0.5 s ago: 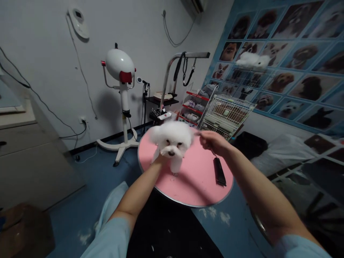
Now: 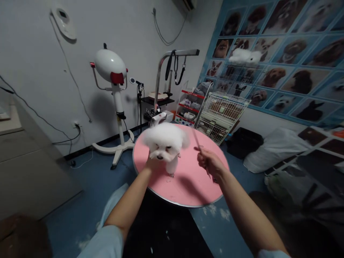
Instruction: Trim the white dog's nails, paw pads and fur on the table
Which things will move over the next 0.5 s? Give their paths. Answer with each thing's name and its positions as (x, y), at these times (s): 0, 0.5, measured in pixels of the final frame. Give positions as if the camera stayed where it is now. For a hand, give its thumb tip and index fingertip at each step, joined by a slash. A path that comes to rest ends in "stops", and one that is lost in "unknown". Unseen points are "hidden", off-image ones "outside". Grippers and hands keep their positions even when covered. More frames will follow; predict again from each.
grooming comb with purple spine: (199, 148) (184, 110)
right hand: (203, 146)/(200, 146) (186, 116)/(187, 119)

